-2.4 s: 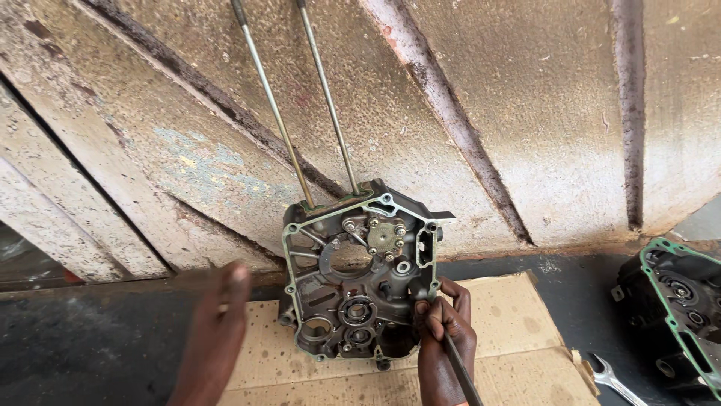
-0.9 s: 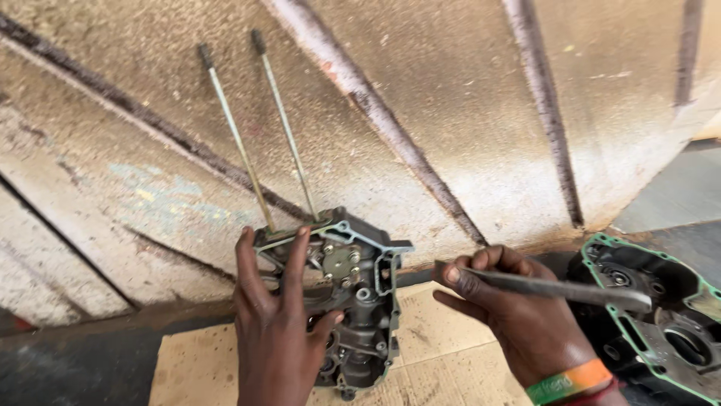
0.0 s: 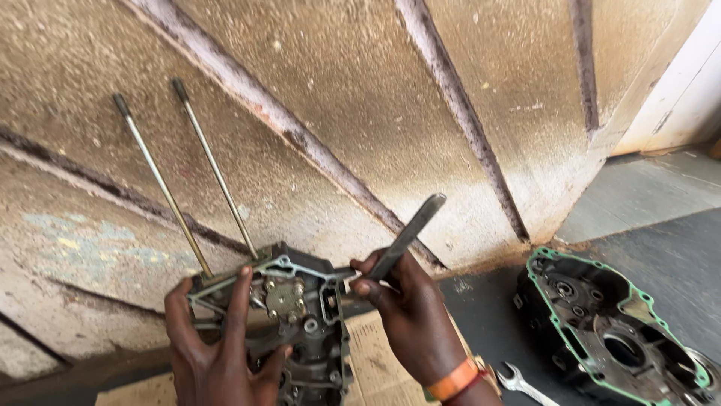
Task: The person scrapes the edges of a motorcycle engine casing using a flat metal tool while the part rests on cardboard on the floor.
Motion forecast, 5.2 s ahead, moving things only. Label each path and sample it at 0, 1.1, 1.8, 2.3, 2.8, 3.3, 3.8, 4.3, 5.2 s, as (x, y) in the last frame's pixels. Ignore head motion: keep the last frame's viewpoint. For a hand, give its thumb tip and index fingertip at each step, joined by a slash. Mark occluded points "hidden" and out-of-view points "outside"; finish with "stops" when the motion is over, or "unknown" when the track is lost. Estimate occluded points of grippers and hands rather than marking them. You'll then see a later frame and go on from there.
engine casing half with two long studs and round pump plate: (276, 333) (246, 345) (230, 347) (226, 344) stops
flat metal scraping tool: (399, 246) (381, 273) (371, 264) (349, 253) (336, 249) (343, 264) (353, 252) (339, 268) (355, 245)
left hand: (280, 355)/(248, 275) (253, 360)/(192, 277) (245, 353)/(181, 264) (238, 361)/(173, 270) stops
right hand: (362, 286)/(368, 269) (340, 301)/(347, 284) (332, 294)/(331, 277) (322, 281)/(312, 266) (316, 281)/(304, 265) (326, 288)/(306, 272) (319, 278)/(312, 271) (319, 282)/(306, 275) (320, 275)/(313, 270)

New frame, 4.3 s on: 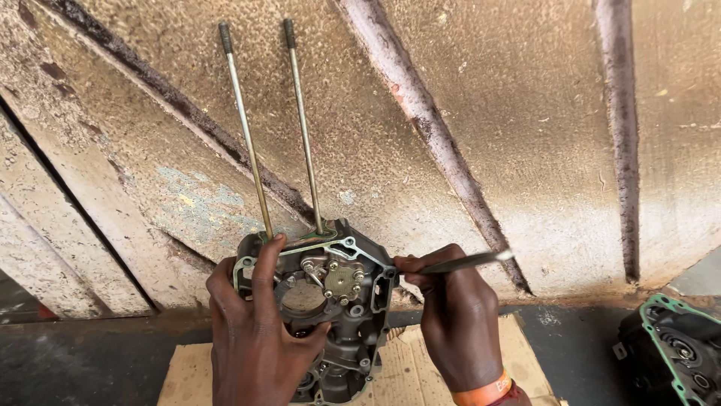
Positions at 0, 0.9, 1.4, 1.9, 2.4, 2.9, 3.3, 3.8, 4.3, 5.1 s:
engine casing half with two long studs and round pump plate: (317, 312) (317, 313) (314, 313) (305, 301) (304, 304) (312, 309) (312, 307) (315, 309) stops
flat metal scraping tool: (455, 264) (477, 244) (470, 254) (448, 260) (445, 263) (462, 250) (456, 270) (456, 270) (466, 264) (453, 272)
left hand: (328, 329)/(284, 232) (326, 331)/(280, 230) (323, 331)/(276, 234) (310, 309)/(272, 236) (313, 324)/(266, 232) (327, 325)/(276, 239) (324, 325)/(275, 239) (321, 326)/(279, 240) (323, 331)/(280, 237) (322, 331)/(280, 234)
right hand: (429, 274)/(419, 264) (430, 267)/(425, 261) (432, 275)/(427, 266) (428, 284)/(427, 258) (433, 293)/(421, 258) (423, 275)/(415, 260) (423, 278)/(409, 271) (418, 274)/(409, 267) (417, 274)/(413, 268) (421, 279)/(410, 269)

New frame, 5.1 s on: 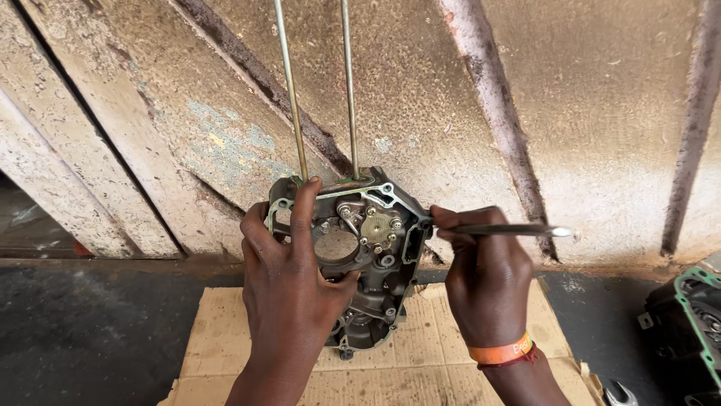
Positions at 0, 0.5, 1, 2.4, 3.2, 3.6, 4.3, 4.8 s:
flat metal scraping tool: (500, 229) (494, 220) (519, 212) (506, 212) (500, 229) (511, 250) (509, 283) (500, 301)
left hand: (352, 283)/(317, 180) (352, 283)/(316, 177) (354, 284)/(318, 180) (351, 285)/(319, 180) (352, 282)/(317, 177) (353, 284)/(314, 177) (349, 284)/(317, 176) (347, 254)/(299, 189)
right hand: (463, 236)/(453, 224) (459, 234)/(445, 215) (466, 229)/(460, 216) (454, 229)/(451, 219) (459, 234)/(447, 221) (458, 239)/(451, 232) (435, 249)/(447, 240) (432, 245)/(445, 252)

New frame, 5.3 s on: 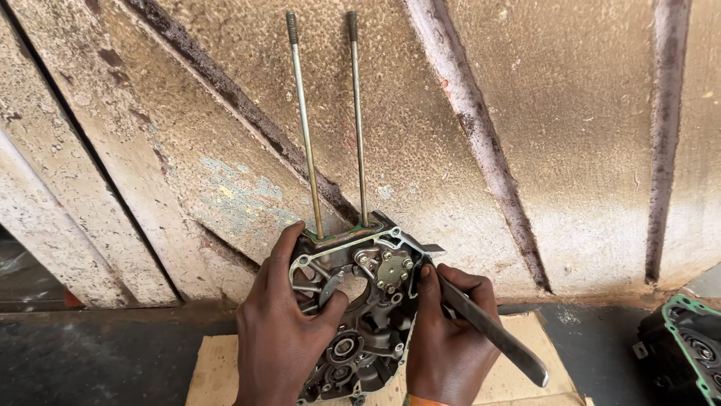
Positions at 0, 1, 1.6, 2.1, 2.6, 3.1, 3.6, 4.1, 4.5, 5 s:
flat metal scraping tool: (486, 324) (492, 326) (493, 318) (503, 302) (490, 312) (498, 307) (496, 297) (490, 301) (489, 294) (487, 303)
right hand: (429, 270)/(440, 274) (433, 281)/(440, 279) (429, 272)/(439, 273) (430, 269)/(435, 265) (425, 271)/(432, 270) (430, 272)/(435, 267) (429, 272)/(434, 267) (423, 263)/(429, 264) (427, 269)/(431, 266) (422, 272)/(428, 271)

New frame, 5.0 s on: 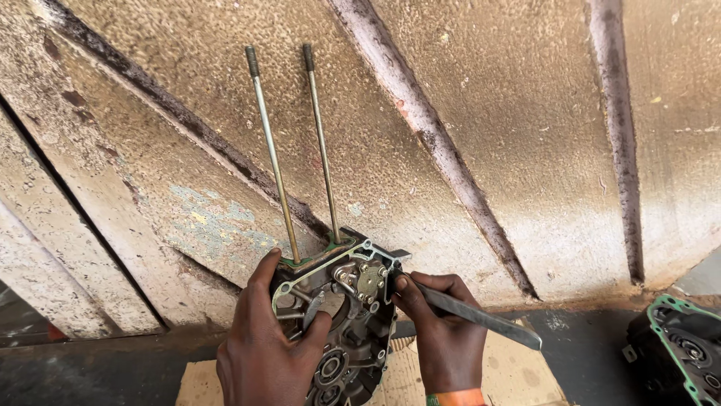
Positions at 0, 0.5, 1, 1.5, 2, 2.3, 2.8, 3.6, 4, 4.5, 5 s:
flat metal scraping tool: (469, 311) (470, 309) (472, 307) (477, 301) (463, 330) (461, 339) (462, 358) (459, 360) (455, 358) (469, 352) (463, 350)
right hand: (405, 284)/(411, 283) (405, 278)/(411, 277) (407, 284)/(409, 278) (408, 285)/(411, 279) (408, 293)/(411, 285) (410, 298)/(410, 289) (412, 304)/(414, 302) (414, 310)/(411, 304) (412, 314)/(411, 308) (414, 310)/(413, 301) (419, 303)/(421, 300)

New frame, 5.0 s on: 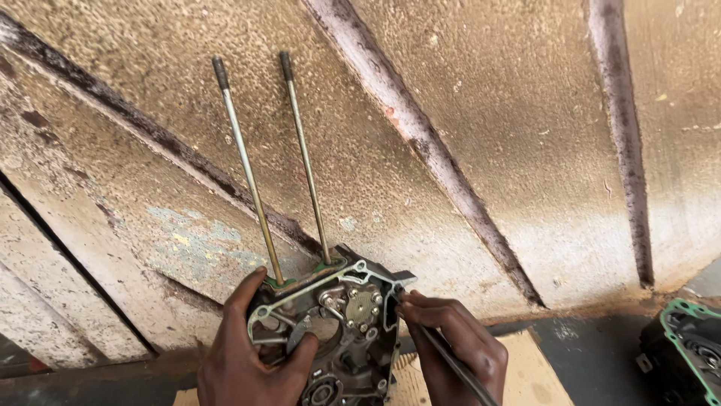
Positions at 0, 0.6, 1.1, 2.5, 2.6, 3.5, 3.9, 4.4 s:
flat metal scraping tool: (453, 362) (474, 358) (461, 357) (455, 359) (462, 359) (464, 361) (452, 350) (462, 350)

